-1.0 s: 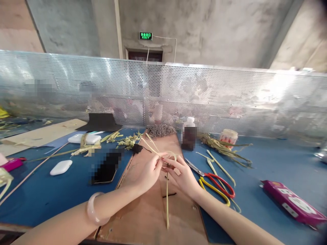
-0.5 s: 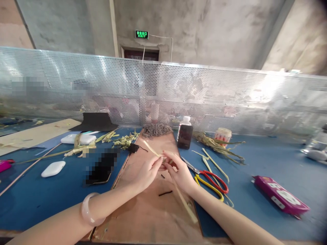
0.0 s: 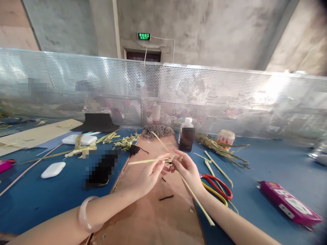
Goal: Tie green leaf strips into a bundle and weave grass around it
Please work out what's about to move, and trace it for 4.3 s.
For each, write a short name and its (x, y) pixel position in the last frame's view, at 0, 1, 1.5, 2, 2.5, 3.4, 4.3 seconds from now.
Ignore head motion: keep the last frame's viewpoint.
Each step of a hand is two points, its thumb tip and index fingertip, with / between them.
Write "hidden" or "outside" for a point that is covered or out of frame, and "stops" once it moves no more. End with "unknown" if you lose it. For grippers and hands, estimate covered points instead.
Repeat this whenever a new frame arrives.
woven bundle of green leaf strips: (170, 161) (171, 165) (172, 169) (170, 165) (169, 166) (169, 163) (166, 164)
left hand: (165, 162)/(171, 155) (169, 164)/(166, 175) (175, 179)/(170, 182) (172, 169)/(170, 173) (170, 167)/(169, 166) (170, 169)/(169, 164) (165, 161)/(164, 165)
right hand: (175, 160)/(175, 152) (173, 164)/(169, 161) (174, 165)/(170, 162) (174, 164)/(171, 162) (172, 165)/(170, 163) stops

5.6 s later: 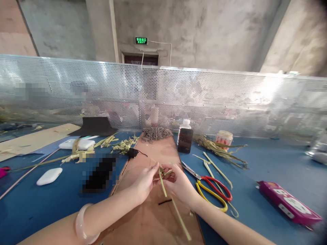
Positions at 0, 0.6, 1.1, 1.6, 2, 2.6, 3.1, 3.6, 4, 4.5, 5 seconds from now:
woven bundle of green leaf strips: (162, 171) (165, 168) (166, 168) (167, 167) (166, 167) (165, 167) stops
left hand: (162, 163)/(164, 168) (165, 167)/(161, 170) (166, 168)/(164, 170) (166, 167)/(164, 165) (164, 167)/(164, 165) (164, 166)/(164, 163) stops
right hand: (161, 181)/(161, 169) (169, 167)/(165, 169) (169, 167)/(167, 169) (169, 167)/(169, 162) (170, 166)/(170, 160) (172, 169)/(170, 158) (169, 182)/(167, 157) (172, 188)/(167, 156) (164, 183)/(164, 157) (165, 174)/(164, 162) (168, 174)/(165, 173)

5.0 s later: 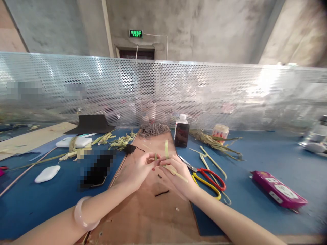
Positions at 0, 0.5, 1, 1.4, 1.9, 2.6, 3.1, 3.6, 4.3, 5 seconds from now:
right hand: (162, 168)/(160, 167) (161, 171)/(158, 170) (161, 167)/(160, 169) (163, 163)/(162, 161) (163, 164)/(163, 155) (164, 168)/(159, 155) (164, 168)/(163, 148) (164, 172)/(163, 148) (161, 168)/(165, 149) (165, 161)/(164, 152)

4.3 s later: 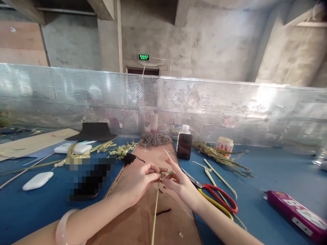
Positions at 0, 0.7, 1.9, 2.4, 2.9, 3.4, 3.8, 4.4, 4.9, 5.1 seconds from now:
right hand: (163, 179)/(167, 159) (168, 171)/(166, 161) (162, 189)/(163, 162) (164, 187)/(162, 162) (160, 190)/(161, 161) (164, 174)/(165, 161) (167, 172)/(168, 164) (167, 170)/(171, 160) (175, 167)/(174, 163) (174, 170)/(170, 166)

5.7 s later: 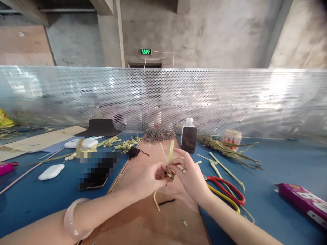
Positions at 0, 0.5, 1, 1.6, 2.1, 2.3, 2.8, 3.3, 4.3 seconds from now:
left hand: (173, 180)/(173, 176) (173, 183)/(173, 179) (173, 182)/(169, 175) (174, 176)/(172, 164) (173, 173)/(169, 170) (173, 174)/(171, 172) (172, 174)/(171, 173) (172, 173)/(168, 172) (172, 172)/(177, 166)
right hand: (172, 165)/(172, 151) (170, 165)/(170, 173) (170, 165)/(169, 168) (172, 162)/(174, 157) (173, 161)/(175, 156) (174, 161)/(175, 156) (175, 162)/(175, 156) (175, 161)/(175, 156) (178, 160)/(177, 155)

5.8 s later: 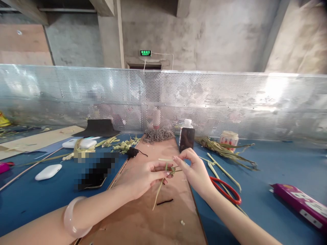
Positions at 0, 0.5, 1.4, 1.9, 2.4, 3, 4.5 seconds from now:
right hand: (176, 157)/(181, 164) (180, 159)/(185, 166) (179, 162)/(185, 168) (182, 164)/(187, 168) (179, 162)/(189, 166) (174, 161)/(185, 168) (172, 163)/(170, 163)

